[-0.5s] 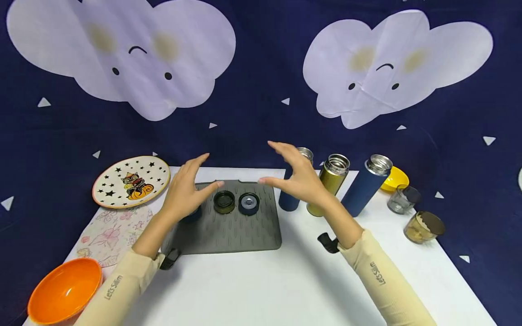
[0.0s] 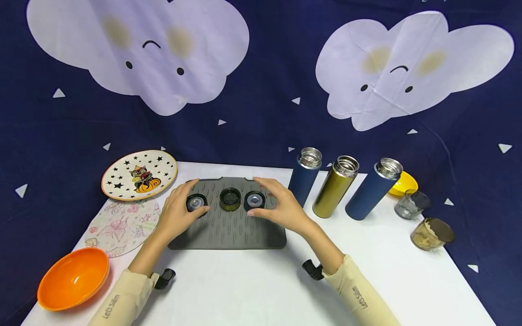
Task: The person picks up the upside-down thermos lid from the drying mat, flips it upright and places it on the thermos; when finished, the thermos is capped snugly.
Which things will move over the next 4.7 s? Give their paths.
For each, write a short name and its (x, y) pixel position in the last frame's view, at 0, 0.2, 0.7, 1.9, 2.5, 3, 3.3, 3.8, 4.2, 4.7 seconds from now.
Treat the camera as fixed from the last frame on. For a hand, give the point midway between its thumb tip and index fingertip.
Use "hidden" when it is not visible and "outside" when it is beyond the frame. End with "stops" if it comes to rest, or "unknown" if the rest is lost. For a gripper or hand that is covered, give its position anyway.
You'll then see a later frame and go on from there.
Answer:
blue lid with silver top: (197, 204) (195, 205) (196, 205) (245, 209) (241, 216) (242, 210) (246, 211) (251, 206) (277, 194) (322, 175)
dark blue thermos: (303, 179) (303, 179) (303, 179) (303, 179) (303, 179) (303, 179) (303, 180) (304, 194) (308, 206) (308, 208)
left hand: (204, 194) (198, 199) (197, 204) (241, 208) (252, 220) (249, 212) (252, 213) (256, 209) (282, 198) (327, 179)
right hand: (251, 196) (247, 203) (237, 216) (248, 214) (249, 224) (296, 185) (307, 173) (302, 183) (306, 196) (305, 199)

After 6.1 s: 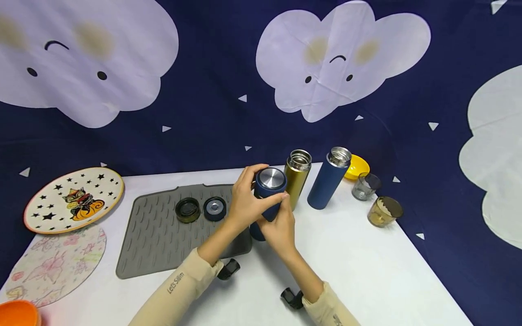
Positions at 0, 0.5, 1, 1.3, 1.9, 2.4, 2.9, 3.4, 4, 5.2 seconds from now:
left hand: (277, 181) (276, 176) (270, 180) (275, 182) (273, 184) (268, 184) (276, 184) (271, 181) (279, 184) (248, 181)
right hand: (266, 200) (264, 201) (264, 199) (265, 201) (266, 200) (265, 200) (266, 203) (263, 202) (263, 202) (263, 189)

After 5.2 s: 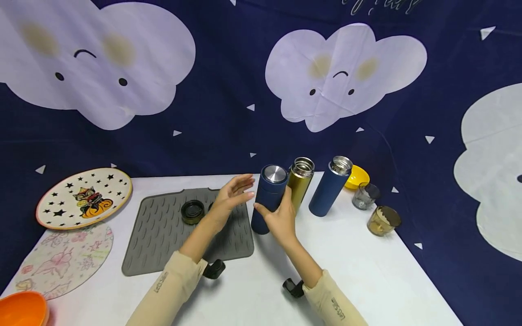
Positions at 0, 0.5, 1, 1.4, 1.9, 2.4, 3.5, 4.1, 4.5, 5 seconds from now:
blue lid with silver top: (274, 177) (271, 158) stops
gold lid with silver top: (193, 212) (193, 212) (193, 212) (194, 210) (192, 207) (216, 222) (227, 225) (223, 229) (215, 228) (215, 230)
dark blue thermos: (268, 205) (266, 186) stops
left hand: (254, 184) (189, 195) (188, 205) (196, 210) (198, 208) (220, 222) (234, 226) (233, 228) (226, 226) (225, 229)
right hand: (268, 193) (267, 174) (267, 175) (267, 187) (239, 209) (223, 223) (236, 228) (235, 228) (291, 192) (297, 182)

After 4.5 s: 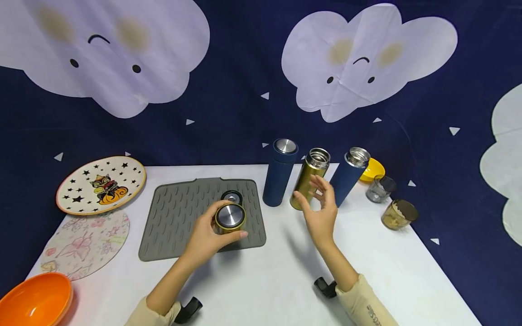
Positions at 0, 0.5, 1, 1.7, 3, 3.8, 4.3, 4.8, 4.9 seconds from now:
gold lid with silver top: (230, 219) (229, 222) (233, 216) (296, 179) (294, 187) (297, 186) (299, 185) (297, 187) (295, 187)
gold thermos: (309, 179) (310, 180) (300, 199) (285, 213) stops
left hand: (240, 218) (240, 221) (243, 216) (304, 179) (278, 176) (288, 181) (282, 184) (304, 185) (302, 187)
right hand: (306, 185) (311, 174) (300, 191) (287, 203) stops

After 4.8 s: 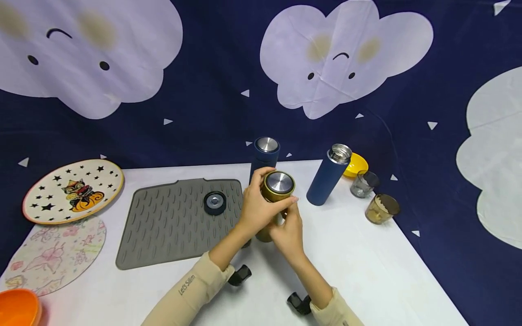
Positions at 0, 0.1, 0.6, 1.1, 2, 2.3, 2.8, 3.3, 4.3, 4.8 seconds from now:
gold lid with silver top: (278, 187) (277, 187) (278, 187) (278, 187) (278, 187) (277, 187) (299, 157) (307, 149) stops
blue lid with black display top: (214, 203) (214, 203) (214, 203) (214, 203) (214, 203) (214, 203) (214, 203) (214, 203) (214, 204) (228, 214)
gold thermos: (270, 215) (270, 215) (270, 213) (271, 214) (269, 214) (268, 215) (289, 186) (296, 175) stops
left hand: (285, 185) (283, 186) (284, 185) (280, 183) (286, 186) (279, 190) (231, 203) (209, 203) (219, 201) (235, 212)
right hand: (273, 208) (271, 206) (273, 211) (270, 205) (272, 208) (269, 207) (289, 176) (299, 165) (289, 189) (240, 212)

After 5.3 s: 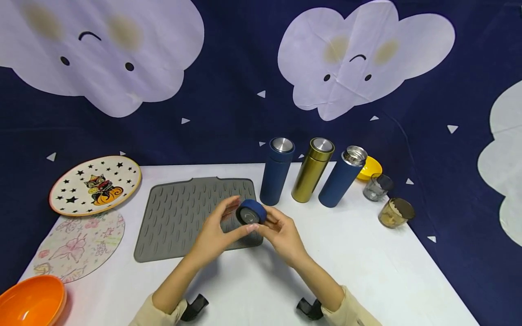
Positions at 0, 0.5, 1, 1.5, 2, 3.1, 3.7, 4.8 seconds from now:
blue lid with black display top: (251, 214) (244, 223) (234, 220) (232, 222) (232, 218) (308, 182) stops
blue thermos: (342, 177) (342, 177) (342, 177) (342, 177) (342, 189) (297, 212) stops
left hand: (247, 213) (255, 223) (243, 220) (240, 222) (240, 218) (316, 183) stops
right hand: (254, 217) (251, 228) (294, 196) (349, 172) (341, 181) (294, 205) (301, 197) (300, 197)

